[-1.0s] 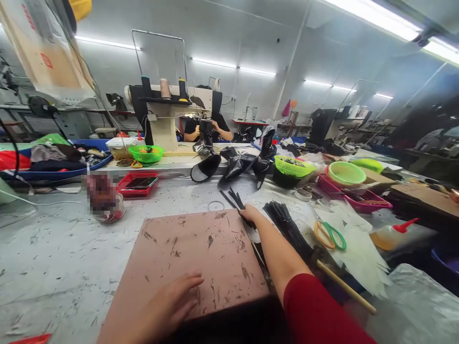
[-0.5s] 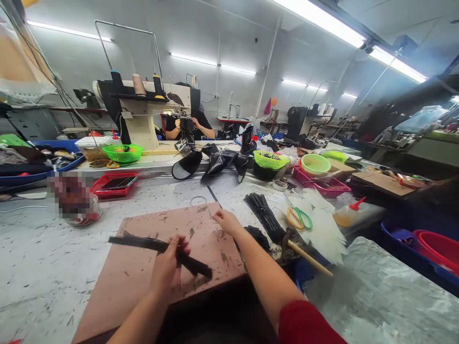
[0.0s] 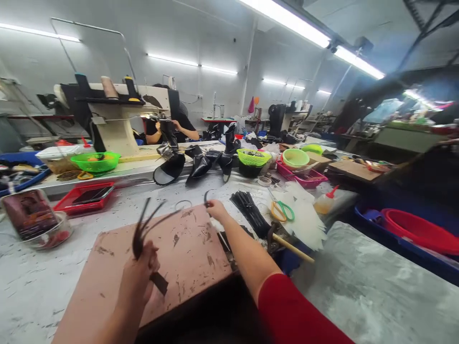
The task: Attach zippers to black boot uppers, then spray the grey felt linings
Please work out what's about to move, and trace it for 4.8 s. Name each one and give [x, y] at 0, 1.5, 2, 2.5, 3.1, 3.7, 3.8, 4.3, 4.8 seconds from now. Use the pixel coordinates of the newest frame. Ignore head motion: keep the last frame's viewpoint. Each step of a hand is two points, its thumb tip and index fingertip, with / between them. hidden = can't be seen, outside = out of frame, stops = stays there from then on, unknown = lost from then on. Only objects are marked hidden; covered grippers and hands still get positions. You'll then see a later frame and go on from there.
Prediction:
small bunch of black strips: [146, 250] [134, 274] [135, 302] [124, 311] [106, 326] outside outside outside outside
thin yellow rubber band: hidden hidden hidden hidden [185, 269] outside [143, 318] [164, 290] [147, 343]
left hand: [156, 238]/[156, 249] [157, 265]/[161, 274] [151, 293]/[148, 316] [152, 312]/[147, 317] [148, 343]/[150, 321] unknown
right hand: [202, 210]/[200, 208] [253, 211]/[249, 214] [269, 222]/[261, 224] [246, 222]/[241, 215] [186, 267]/[204, 266] outside/[128, 293] [149, 320]/[143, 312] [157, 296]/[173, 278] [164, 324]/[149, 316]

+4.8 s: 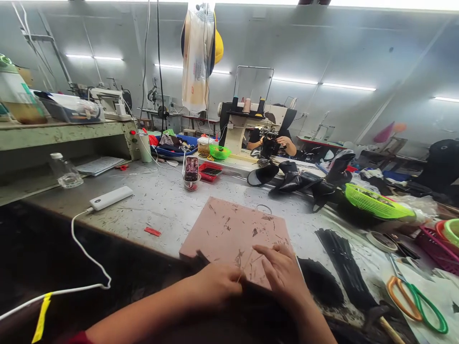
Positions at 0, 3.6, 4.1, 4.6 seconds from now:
small bunch of black strips: [206, 262] [158, 189] [205, 212] [283, 199]
thin yellow rubber band: [245, 267] [167, 184] [197, 216] [272, 204]
right hand: [259, 265]/[250, 252] [175, 164]/[178, 166] [227, 188]/[232, 202] [289, 179]/[273, 196]

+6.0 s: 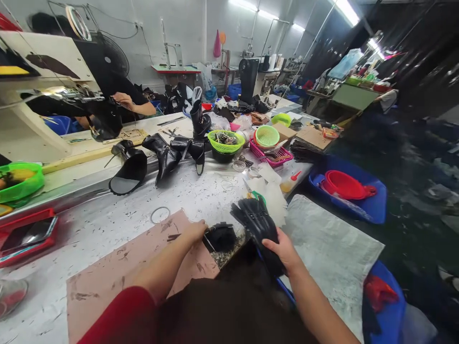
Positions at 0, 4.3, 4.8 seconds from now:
small bunch of black strips: hidden [382, 140] [352, 124]
large bundle of black zippers: [261, 232] hidden [388, 116]
left hand: [207, 234]/[206, 232] [388, 142]/[379, 142] unknown

